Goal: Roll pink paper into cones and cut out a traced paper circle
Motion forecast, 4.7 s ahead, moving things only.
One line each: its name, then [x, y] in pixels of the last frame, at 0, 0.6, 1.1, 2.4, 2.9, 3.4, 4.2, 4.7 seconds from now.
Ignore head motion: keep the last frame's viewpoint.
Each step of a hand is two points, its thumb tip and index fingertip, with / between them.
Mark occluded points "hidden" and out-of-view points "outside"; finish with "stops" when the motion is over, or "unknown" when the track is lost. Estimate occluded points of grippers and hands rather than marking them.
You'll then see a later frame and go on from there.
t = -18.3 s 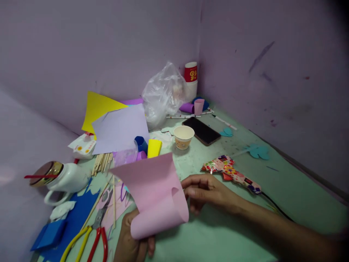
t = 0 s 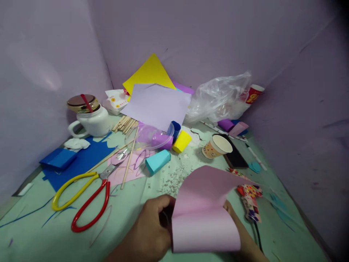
pink paper sheet: [204, 212] [201, 221] hidden [192, 187] [194, 187] [198, 182] [194, 195] [219, 211]
left hand: [186, 237]/[187, 213] [187, 238]/[186, 224] [172, 198]/[170, 196] [153, 198]/[145, 175] [154, 197]/[145, 176] [149, 202]/[139, 190] [186, 217]/[177, 190] [185, 211]/[175, 188]

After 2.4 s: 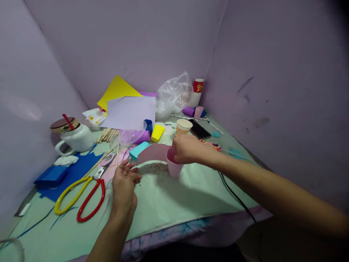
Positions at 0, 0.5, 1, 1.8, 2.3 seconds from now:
pink paper sheet: [165, 156] [167, 156] [165, 149] [165, 158] [183, 162]
left hand: [138, 172]/[129, 161] [138, 170]/[129, 160] [133, 170]/[123, 164] [157, 169]/[154, 161] [161, 170]/[153, 161]
right hand: [172, 155]/[178, 154] [172, 154]/[178, 154] [178, 149]/[180, 153] [170, 165]/[163, 158] unknown

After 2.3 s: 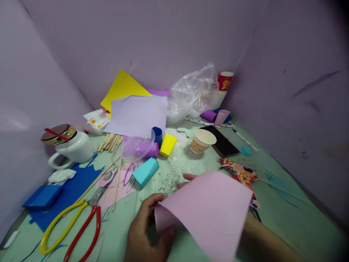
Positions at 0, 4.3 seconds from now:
pink paper sheet: [207, 211] [198, 180]
left hand: [173, 221]/[161, 197] [195, 224]/[177, 203]

